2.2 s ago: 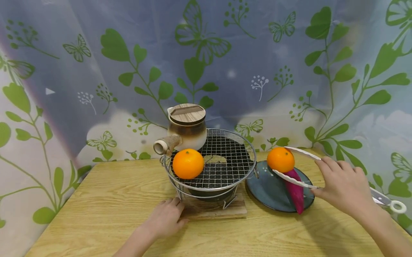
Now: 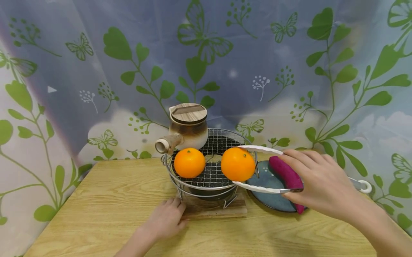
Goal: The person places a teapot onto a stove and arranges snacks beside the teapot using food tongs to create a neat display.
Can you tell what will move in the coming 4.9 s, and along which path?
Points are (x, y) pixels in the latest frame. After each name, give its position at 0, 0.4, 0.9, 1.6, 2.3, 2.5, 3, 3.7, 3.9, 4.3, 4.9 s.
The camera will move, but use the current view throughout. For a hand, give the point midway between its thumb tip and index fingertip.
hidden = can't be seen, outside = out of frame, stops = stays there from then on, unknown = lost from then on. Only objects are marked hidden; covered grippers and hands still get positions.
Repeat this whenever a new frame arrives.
orange mandarin: (238, 164) (230, 168) (225, 169) stops
white-tipped food tongs: (293, 178) (284, 178) (277, 178) (273, 179) (275, 179) (278, 179) (292, 176) (311, 172) (313, 171) (314, 175) (315, 178)
right hand: (277, 174) (270, 173) (263, 172) (259, 173) (262, 175) (265, 175) (280, 173) (296, 166) (299, 165) (301, 168) (303, 173)

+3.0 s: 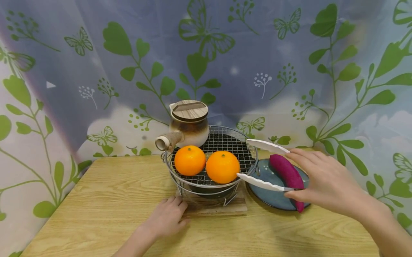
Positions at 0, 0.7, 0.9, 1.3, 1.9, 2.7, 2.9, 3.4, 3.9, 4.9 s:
white-tipped food tongs: (294, 175) (312, 171) (314, 170) (315, 173) (315, 177) (314, 184) (315, 186) (317, 196) stops
right hand: (281, 172) (298, 165) (300, 163) (302, 167) (304, 172) (305, 183) (305, 185) (307, 194) (306, 199) (311, 198)

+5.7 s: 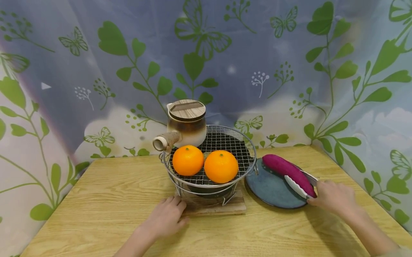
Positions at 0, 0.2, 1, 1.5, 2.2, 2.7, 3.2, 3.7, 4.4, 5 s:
white-tipped food tongs: (317, 194) (316, 194) (318, 185) (315, 175) (307, 161) (297, 154) (284, 150) (273, 146) (263, 148) (260, 149)
purple sweet potato: (292, 172) (291, 172) (290, 161) (286, 149) (275, 133) (263, 128) (250, 126) (242, 125) (236, 128) (234, 130)
right hand: (309, 195) (309, 196) (309, 187) (303, 174) (296, 158) (286, 153) (277, 153) (269, 150) (260, 152) (257, 154)

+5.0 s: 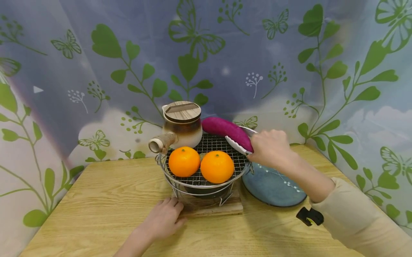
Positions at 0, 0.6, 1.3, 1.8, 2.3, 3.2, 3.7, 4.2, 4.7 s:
white-tipped food tongs: (256, 148) (263, 156) (264, 160) (265, 161) (274, 163) (311, 164) (328, 167) (331, 172) (332, 177)
right hand: (252, 154) (259, 161) (258, 164) (258, 166) (266, 165) (299, 158) (316, 161) (320, 169) (323, 179)

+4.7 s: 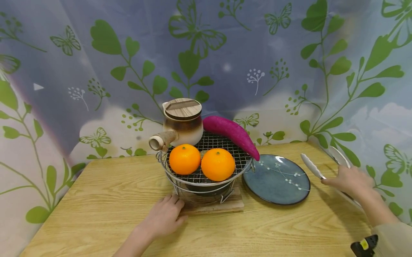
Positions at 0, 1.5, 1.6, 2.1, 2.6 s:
white-tipped food tongs: (334, 176) (331, 183) (331, 184) (329, 186) (329, 186)
left hand: (186, 207) (186, 207) (185, 207) (168, 199) (148, 176)
right hand: (325, 177) (322, 175) (322, 172) (307, 165) (291, 152)

